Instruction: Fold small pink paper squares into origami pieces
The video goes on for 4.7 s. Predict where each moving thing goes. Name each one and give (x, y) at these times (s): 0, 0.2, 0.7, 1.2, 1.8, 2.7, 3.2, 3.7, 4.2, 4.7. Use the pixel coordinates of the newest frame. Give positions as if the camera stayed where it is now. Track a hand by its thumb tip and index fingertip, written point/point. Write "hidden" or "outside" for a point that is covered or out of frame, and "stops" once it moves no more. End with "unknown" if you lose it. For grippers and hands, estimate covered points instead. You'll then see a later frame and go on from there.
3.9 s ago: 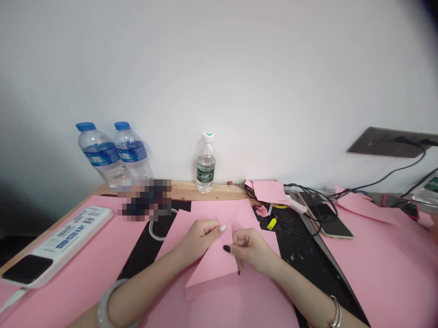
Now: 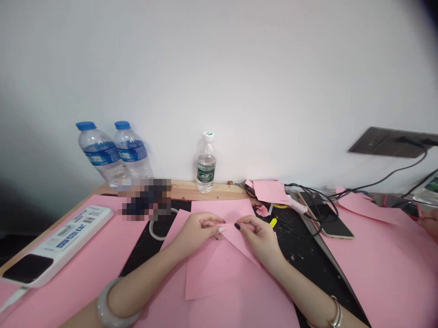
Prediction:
pink paper square with creases: (238, 241) (238, 240) (234, 209) (234, 224) (254, 206) (232, 214) (230, 221) stops
left hand: (225, 228)/(224, 225) (224, 227)/(223, 228) (222, 222)/(218, 224) (234, 239)/(233, 250) (222, 219)/(221, 227) (226, 226)/(216, 233) (223, 219)/(229, 235) (220, 214)/(236, 228) (221, 215)/(236, 230) (232, 236)/(236, 232)
right hand: (240, 225)/(236, 227) (238, 223)/(237, 224) (244, 217)/(244, 219) (230, 231)/(234, 249) (250, 210)/(253, 232) (257, 209)/(252, 223) (243, 217)/(245, 224) (242, 218)/(242, 221) (242, 219)/(243, 223) (238, 222)/(238, 225)

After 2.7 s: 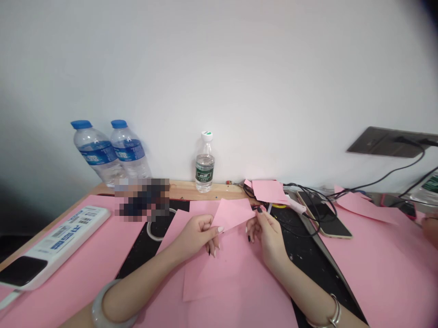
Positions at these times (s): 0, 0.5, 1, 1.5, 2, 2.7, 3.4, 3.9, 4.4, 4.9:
pink paper square with creases: (231, 214) (229, 221) (228, 220) (229, 221) (228, 223) (231, 238) (232, 225) (233, 219) stops
left hand: (225, 226)/(215, 233) (222, 219)/(227, 235) (218, 214)/(234, 228) (219, 215)/(234, 230) (230, 236)/(234, 232) (226, 227)/(221, 240) (231, 240)/(234, 238) (224, 227)/(228, 228) (224, 224)/(228, 227) (227, 227)/(232, 228)
right hand: (255, 209)/(250, 223) (242, 217)/(244, 224) (241, 218)/(241, 221) (240, 219)/(241, 223) (236, 222)/(237, 225) (238, 222)/(233, 221) (240, 226)/(231, 222) (244, 238)/(223, 215) (244, 238)/(222, 215) (240, 236)/(220, 217)

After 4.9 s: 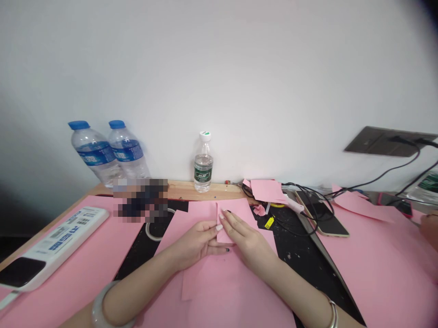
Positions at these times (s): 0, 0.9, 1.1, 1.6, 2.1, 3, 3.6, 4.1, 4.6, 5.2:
pink paper square with creases: (230, 217) (227, 231) (227, 231) (228, 229) (228, 229) (232, 230) (232, 230) (233, 230) (225, 227) (221, 219)
right hand: (238, 236)/(218, 217) (229, 228)/(235, 227) (230, 227)/(235, 226) (230, 226)/(235, 226) (229, 228)/(235, 227) (234, 221)/(246, 232) (236, 220)/(245, 232) (235, 223)/(248, 233) (230, 224)/(241, 238) (234, 221)/(239, 242)

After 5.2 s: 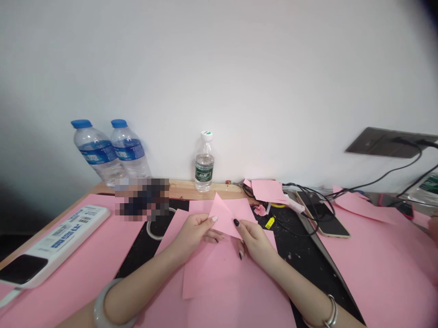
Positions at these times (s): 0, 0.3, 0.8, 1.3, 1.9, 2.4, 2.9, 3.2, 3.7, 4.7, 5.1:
pink paper square with creases: (222, 219) (221, 216) (233, 250) (230, 258) (226, 223) (226, 220) (227, 225) (228, 233) (230, 231) (227, 228) (223, 220)
left hand: (221, 217)/(216, 227) (219, 216)/(214, 226) (228, 245)/(217, 250) (227, 253)/(213, 254) (224, 223)/(221, 232) (225, 223)/(229, 223) (223, 224)/(226, 222) (224, 227)/(225, 234) (211, 221)/(224, 222) (222, 225)/(222, 218) (219, 218)/(219, 210)
right hand: (235, 220)/(240, 242) (236, 220)/(244, 241) (230, 227)/(243, 238) (236, 219)/(243, 232) (227, 240)/(231, 207) (238, 225)/(229, 210) (237, 221)/(232, 223) (236, 222)/(233, 227) (248, 217)/(239, 221) (233, 224)/(234, 215) (236, 219)/(243, 221)

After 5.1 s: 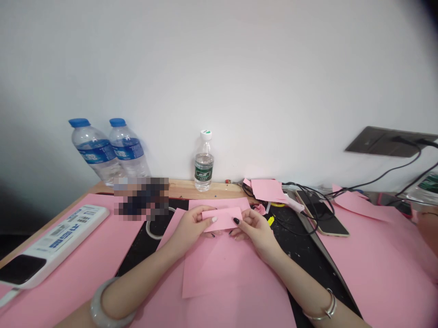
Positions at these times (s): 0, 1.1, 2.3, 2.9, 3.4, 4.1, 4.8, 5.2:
pink paper square with creases: (222, 220) (223, 220) (226, 227) (226, 229) (227, 236) (227, 236) (227, 230) (225, 238)
left hand: (219, 218)/(218, 210) (220, 219)/(219, 210) (220, 226)/(221, 221) (221, 229)/(214, 231) (223, 235)/(218, 238) (224, 233)/(216, 237) (223, 228)/(218, 230) (222, 227)/(225, 235)
right hand: (236, 218)/(243, 220) (237, 216)/(244, 224) (232, 226)/(236, 222) (232, 228)/(237, 225) (232, 231)/(233, 233) (234, 225)/(241, 234) (235, 221)/(237, 229) (232, 229)/(230, 236)

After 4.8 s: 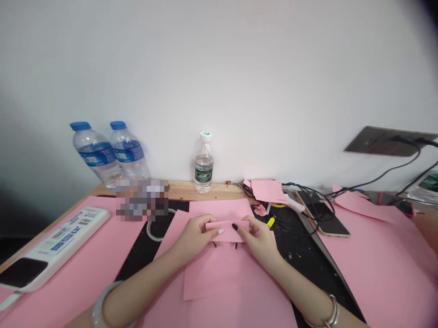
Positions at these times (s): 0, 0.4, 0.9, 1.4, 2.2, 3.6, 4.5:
pink paper square with creases: (227, 231) (225, 239) (227, 232) (231, 223) (229, 227) (224, 236) (219, 214)
left hand: (223, 229)/(219, 231) (223, 228)/(226, 236) (220, 221)/(209, 231) (220, 228)/(218, 210) (222, 228)/(229, 217) (223, 228)/(229, 224) (208, 214)/(208, 197)
right hand: (235, 222)/(238, 230) (232, 230)/(230, 237) (238, 219)/(244, 232) (241, 215)/(243, 223) (230, 233)/(230, 211) (234, 224)/(243, 233) (272, 227)/(273, 228)

